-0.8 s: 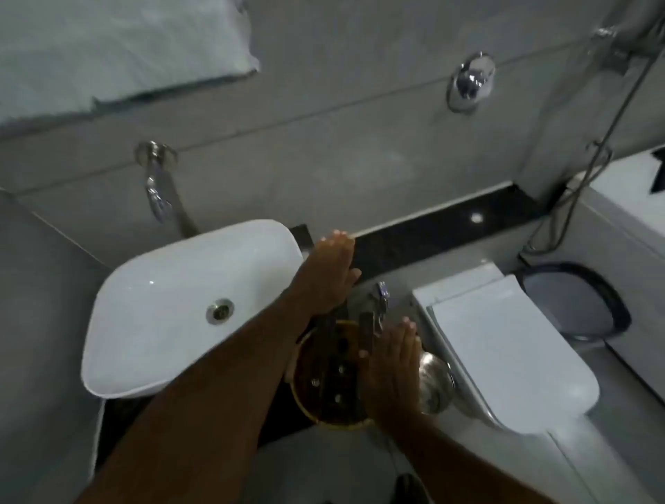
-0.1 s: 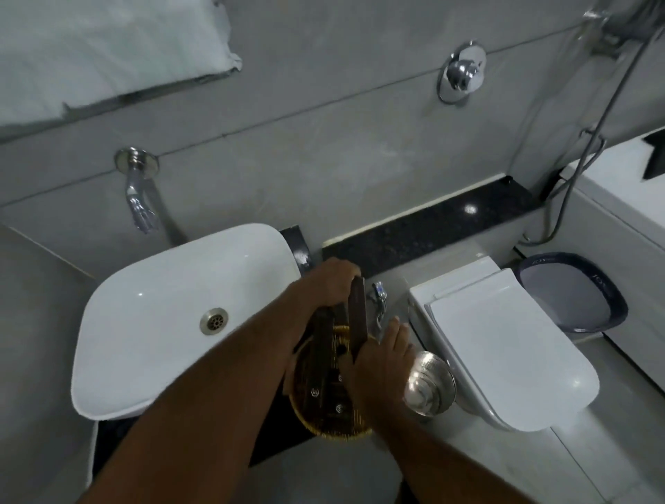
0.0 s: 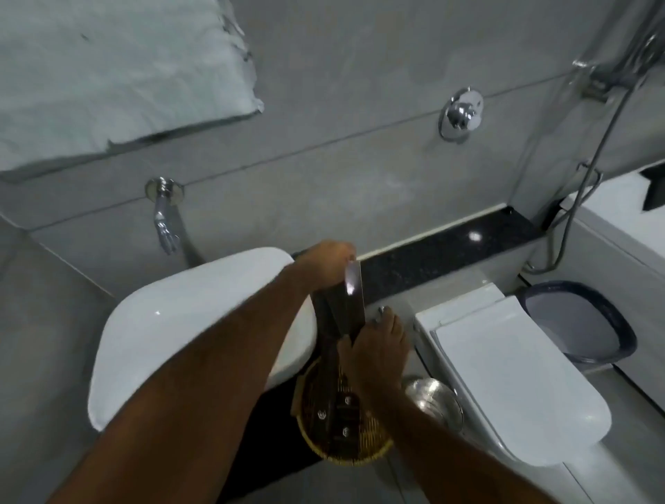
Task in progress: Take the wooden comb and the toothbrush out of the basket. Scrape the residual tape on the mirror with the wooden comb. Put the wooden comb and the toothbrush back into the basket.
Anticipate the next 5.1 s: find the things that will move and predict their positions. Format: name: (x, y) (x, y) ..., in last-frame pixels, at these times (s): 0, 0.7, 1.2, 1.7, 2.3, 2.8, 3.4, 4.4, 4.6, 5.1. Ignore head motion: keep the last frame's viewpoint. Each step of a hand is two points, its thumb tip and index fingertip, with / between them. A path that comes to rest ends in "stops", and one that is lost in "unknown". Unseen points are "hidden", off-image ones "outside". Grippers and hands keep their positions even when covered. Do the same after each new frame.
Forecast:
long brown cardboard box: (354, 297) (196, 39) (142, 92) (136, 90) (371, 224) (470, 398) (437, 419) hidden hidden hidden
white toothbrush: hidden hidden hidden (138, 204) (320, 241) (427, 383) (408, 421) (344, 346) (354, 324) (375, 405)
small toothpaste tube: hidden hidden hidden (99, 207) (329, 255) (441, 397) (417, 429) (352, 345) (325, 370) (304, 400)
left hand: (338, 266)/(346, 266) outside (136, 139)/(160, 131) (106, 181)/(167, 191) (328, 264)/(339, 261) (441, 407)/(445, 411) (419, 441)/(418, 439) (357, 347)/(364, 347) (333, 376)/(338, 373) (312, 407)/(312, 399)
right hand: (347, 335)/(367, 330) (226, 112)/(251, 104) outside outside (379, 268)/(380, 253) (483, 431)/(485, 431) (447, 433)/(459, 450) (383, 351)/(381, 343) (389, 321)/(385, 323) (365, 354)/(374, 359)

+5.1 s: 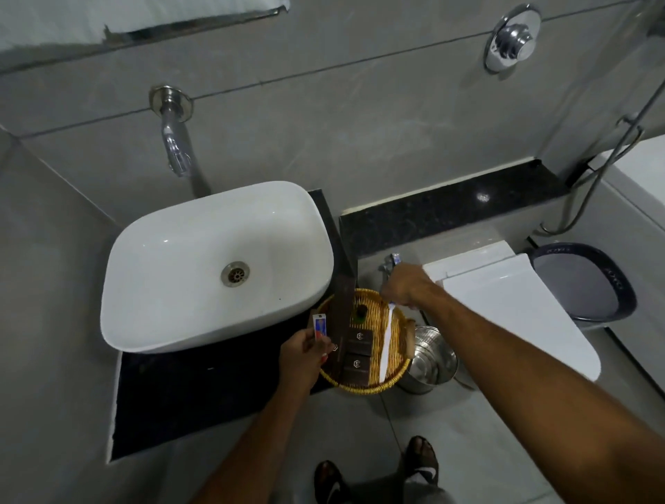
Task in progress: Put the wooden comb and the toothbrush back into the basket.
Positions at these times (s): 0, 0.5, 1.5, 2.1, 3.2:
small toothpaste tube: (320, 330) (321, 330) (390, 330) (390, 330) (390, 362)
left hand: (326, 338)/(326, 331) (327, 341)/(328, 335) (386, 339)/(385, 335) (381, 331)/(370, 313) (335, 313)/(323, 277)
right hand: (382, 291)/(392, 297) (373, 289)/(381, 293) (399, 316)/(395, 324) (392, 337)/(401, 327) (388, 300)/(404, 271)

